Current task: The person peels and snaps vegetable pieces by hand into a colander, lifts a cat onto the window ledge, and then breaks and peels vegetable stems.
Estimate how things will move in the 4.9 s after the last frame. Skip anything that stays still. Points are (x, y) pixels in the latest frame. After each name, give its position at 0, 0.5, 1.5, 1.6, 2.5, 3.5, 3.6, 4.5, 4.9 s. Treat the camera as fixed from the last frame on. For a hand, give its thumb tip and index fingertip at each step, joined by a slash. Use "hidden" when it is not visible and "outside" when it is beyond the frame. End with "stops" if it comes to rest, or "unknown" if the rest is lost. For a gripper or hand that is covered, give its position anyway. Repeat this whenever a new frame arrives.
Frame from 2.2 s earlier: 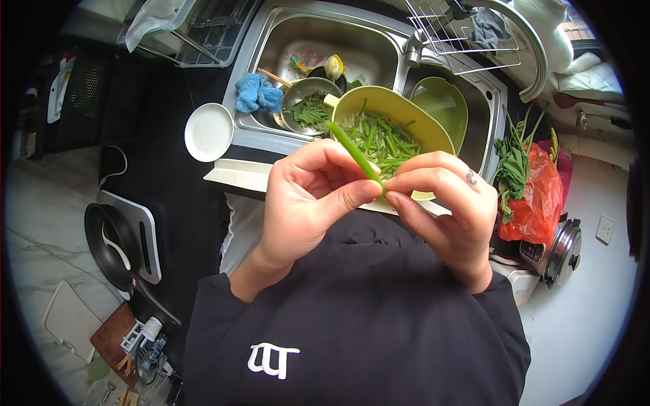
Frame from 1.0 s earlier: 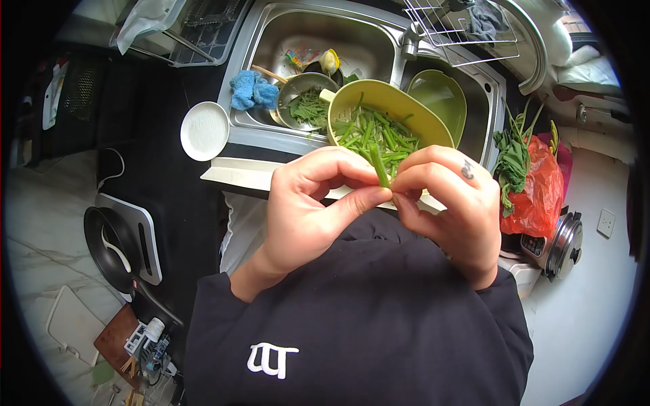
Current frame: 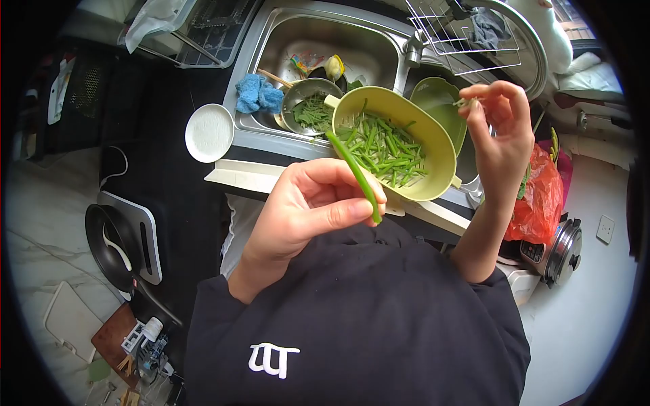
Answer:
green vegetable stem: (355, 175) (356, 165) (377, 183) (380, 185) (363, 179) (379, 192) (381, 191) (360, 185) (361, 200)
left hand: (370, 209)/(376, 199) (374, 203)/(374, 183) (373, 199)/(375, 189) (374, 199)/(377, 191) stops
right hand: (475, 102)/(472, 99) (400, 203)/(401, 189) (396, 197)/(401, 188) (396, 199)/(401, 191) (440, 162)/(448, 150) (404, 201)/(412, 201) (403, 201)/(413, 198) (430, 192)/(428, 185) (406, 204)/(405, 198)

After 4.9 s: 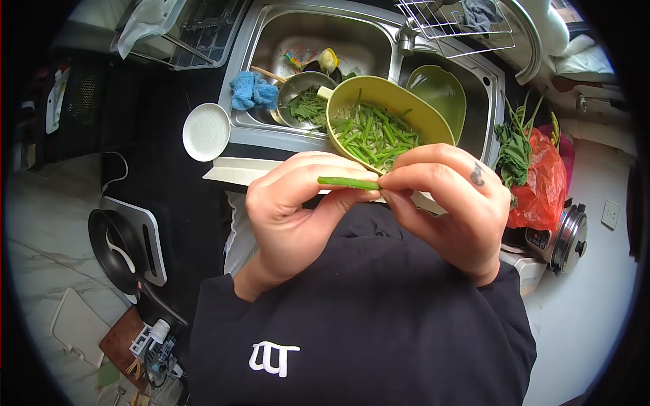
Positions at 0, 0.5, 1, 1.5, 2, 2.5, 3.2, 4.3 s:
green vegetable stem: (349, 183) (361, 188) (371, 193) (378, 201) (375, 186) (362, 173) (376, 189) (382, 199)
left hand: (368, 190)/(367, 175) (367, 194)/(369, 178) (367, 196)/(372, 183) (370, 199)/(379, 189) (375, 205)/(376, 192) (368, 193)/(368, 173) (376, 200)/(378, 186) (376, 214)/(380, 196)
right hand: (397, 185)/(394, 177) (397, 181)/(397, 181) (398, 194)/(403, 183) (404, 201)/(411, 191) (480, 117)/(490, 114) (423, 187)/(414, 176) (401, 195)/(407, 188) (493, 116)/(501, 104)

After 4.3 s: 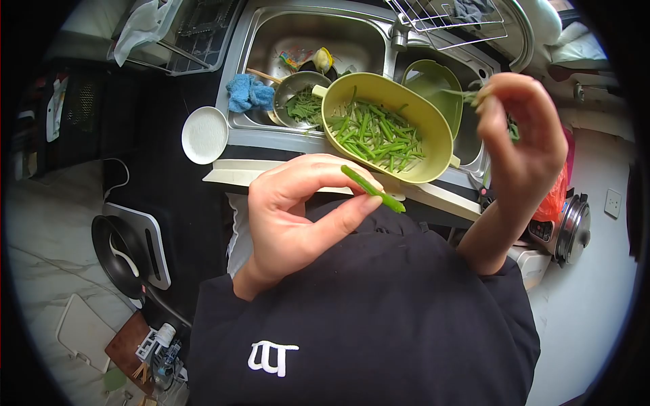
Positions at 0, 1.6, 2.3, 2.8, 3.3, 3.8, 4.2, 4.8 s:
green vegetable stem: (373, 189) (372, 170) (316, 163) (264, 145) (303, 115) hidden hidden hidden
left hand: (368, 205)/(370, 186) (364, 181)/(365, 167) (313, 173)/(317, 155) (261, 155)/(263, 144) (303, 116)/(305, 112) (362, 112)/(357, 108) (408, 141)/(409, 146) (407, 159)/(410, 147)
right hand: (482, 100)/(489, 87) (396, 168)/(393, 166) (462, 85)/(462, 74) (283, 75)/(277, 71) (385, 80)/(380, 79) (402, 142)/(400, 138) (433, 124)/(434, 117) (436, 183)/(451, 171)

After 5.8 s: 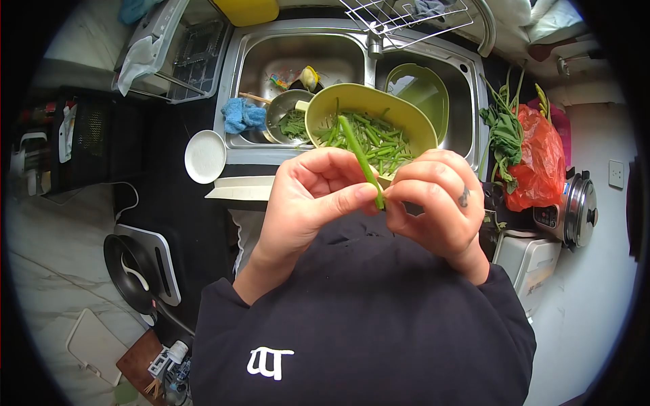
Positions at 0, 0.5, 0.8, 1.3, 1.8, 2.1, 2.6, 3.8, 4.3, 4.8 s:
green vegetable stem: (363, 161) (363, 172) (355, 164) (352, 166) (365, 172) (371, 182) (347, 162) (347, 161) (355, 165) (361, 169)
left hand: (368, 192)/(368, 172) (360, 202)/(370, 182) (354, 189)/(364, 170) (357, 197)/(364, 175) (368, 205)/(374, 181) (364, 215)/(381, 193) (343, 195)/(359, 169) (357, 200)/(365, 162) (362, 206)/(364, 175) (368, 211)/(372, 177)
right hand: (393, 187)/(397, 185) (466, 112)/(472, 105) (399, 206)/(396, 194) (388, 207)/(395, 195) (399, 203)/(403, 199) (449, 114)/(454, 107) (408, 180)/(400, 171) (380, 205)/(381, 194) (380, 210)/(383, 197) (385, 210)/(388, 201)

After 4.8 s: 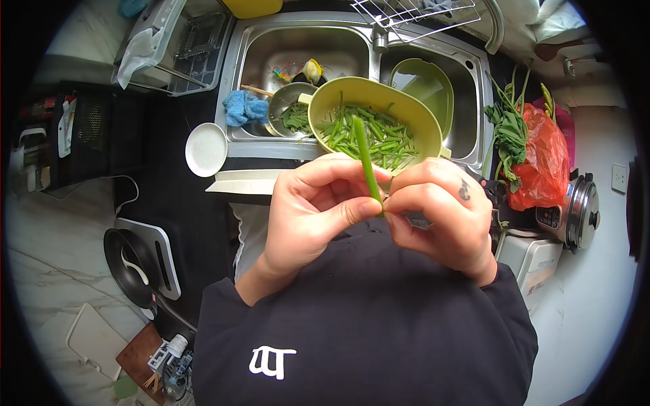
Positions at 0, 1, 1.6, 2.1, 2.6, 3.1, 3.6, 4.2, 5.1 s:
green vegetable stem: (368, 164) (361, 163) (361, 168) (376, 182) (382, 182) (384, 179) (365, 184) (356, 182) (372, 193)
left hand: (374, 209)/(379, 174) (360, 208)/(372, 168) (367, 212)/(369, 174) (376, 219)/(381, 190) (372, 209)/(381, 183) (379, 208)/(380, 183) (367, 211)/(378, 185) (368, 207)/(363, 187) (373, 207)/(371, 193)
right hand: (391, 208)/(394, 199) (431, 185)/(425, 177) (389, 213)/(389, 201) (393, 214)/(394, 206) (392, 204)/(396, 198) (401, 198)/(409, 195) (467, 128)/(465, 119) (395, 199)/(391, 188) (397, 196)/(396, 191)

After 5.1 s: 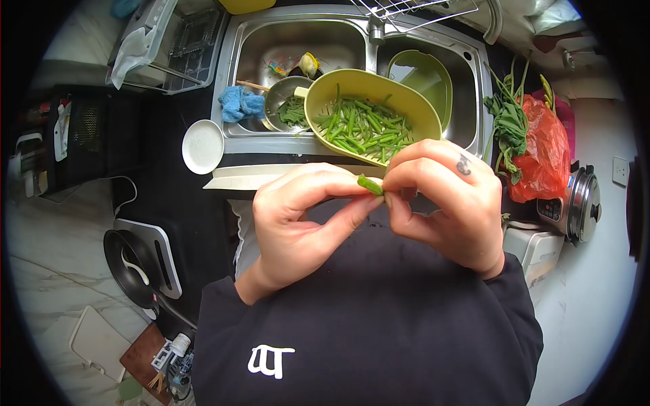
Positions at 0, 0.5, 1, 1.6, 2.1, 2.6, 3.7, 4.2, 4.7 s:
green vegetable stem: (371, 186) (366, 197) (352, 178) (365, 182) (362, 171) (287, 138) hidden hidden hidden
green vegetable stem: hidden hidden hidden hidden hidden hidden hidden (375, 116) (373, 100)
left hand: (372, 200)/(369, 185) (362, 206)/(367, 192) (359, 204)/(359, 178) (363, 199)/(368, 181) (361, 186)/(363, 170) (286, 147)/(290, 133) (309, 100)/(306, 96) (344, 106)/(342, 101) (363, 101)/(363, 94)
right hand: (397, 188)/(396, 183) (422, 151)/(426, 144) (397, 193)/(390, 181) (394, 191)/(391, 183) (394, 176)/(389, 168) (407, 8)/outside (361, 132)/(362, 129) (377, 115)/(375, 118) (384, 103)/(378, 101)

